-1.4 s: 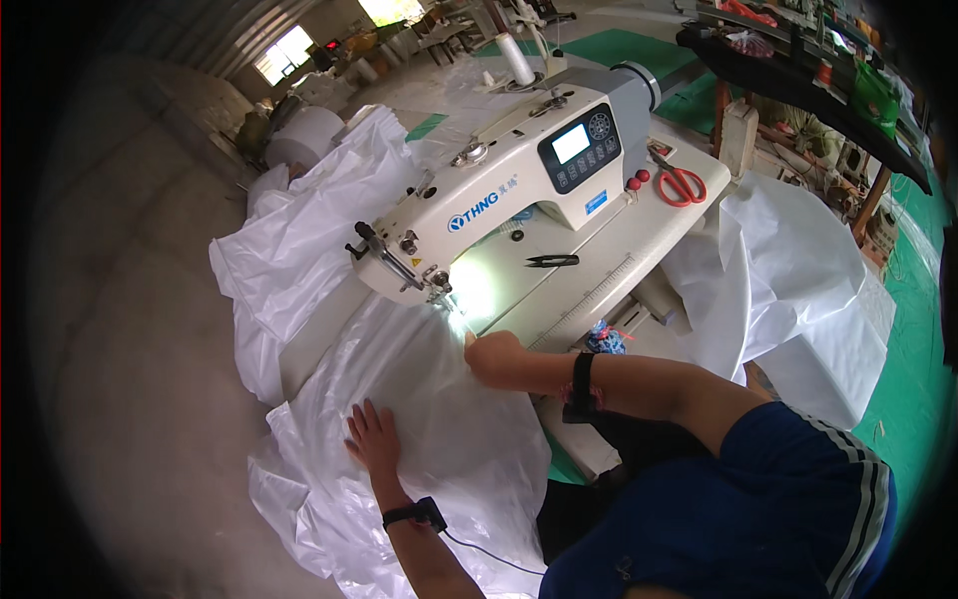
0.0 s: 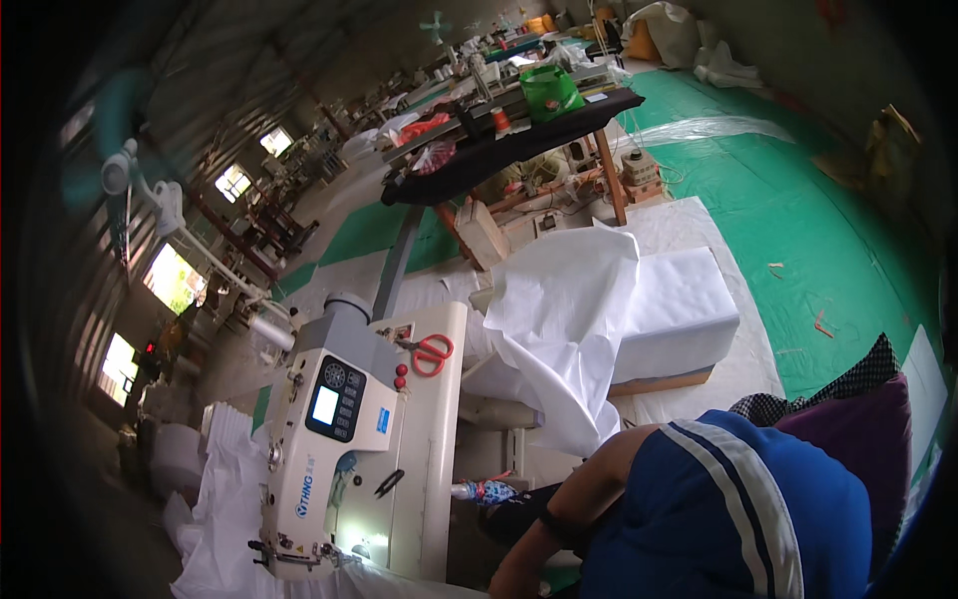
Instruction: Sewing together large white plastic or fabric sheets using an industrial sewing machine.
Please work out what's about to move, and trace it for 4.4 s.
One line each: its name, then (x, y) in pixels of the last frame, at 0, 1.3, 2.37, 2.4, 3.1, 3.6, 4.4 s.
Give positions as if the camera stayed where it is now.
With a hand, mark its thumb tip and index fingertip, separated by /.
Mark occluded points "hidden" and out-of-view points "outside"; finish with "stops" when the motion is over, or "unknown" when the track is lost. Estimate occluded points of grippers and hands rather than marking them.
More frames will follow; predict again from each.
large white plastic sheet: (352, 584) outside outside outside outside outside outside
left hand: outside outside outside outside (497, 588)/(495, 589) outside outside
right hand: (490, 595)/(500, 587) (601, 594)/(607, 594) (482, 585)/(490, 586) (481, 585)/(490, 587) (448, 583)/(438, 569) (463, 577)/(430, 569) (393, 572)/(382, 560)

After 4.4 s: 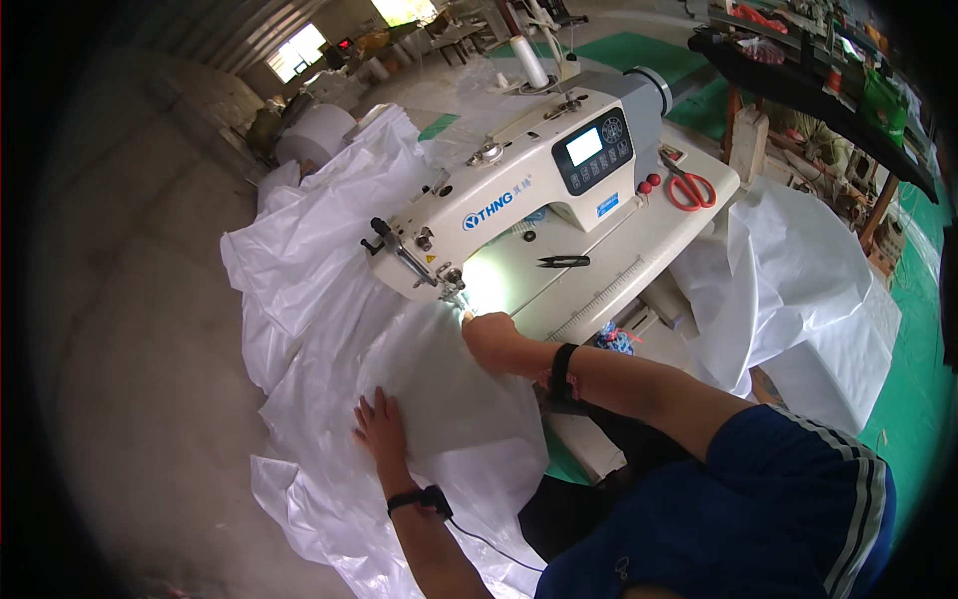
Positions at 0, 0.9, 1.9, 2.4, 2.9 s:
large white plastic sheet: (392, 407) (399, 427) (411, 435) (411, 433) (386, 424)
left hand: (393, 402)/(377, 391) (409, 429)/(380, 421) (537, 432)/(531, 434) (573, 447)/(574, 453) (499, 352)/(487, 341)
right hand: (478, 342)/(477, 323) (568, 522)/(557, 521) (548, 429)/(552, 426) (552, 421)/(537, 386) (544, 429)/(524, 389)

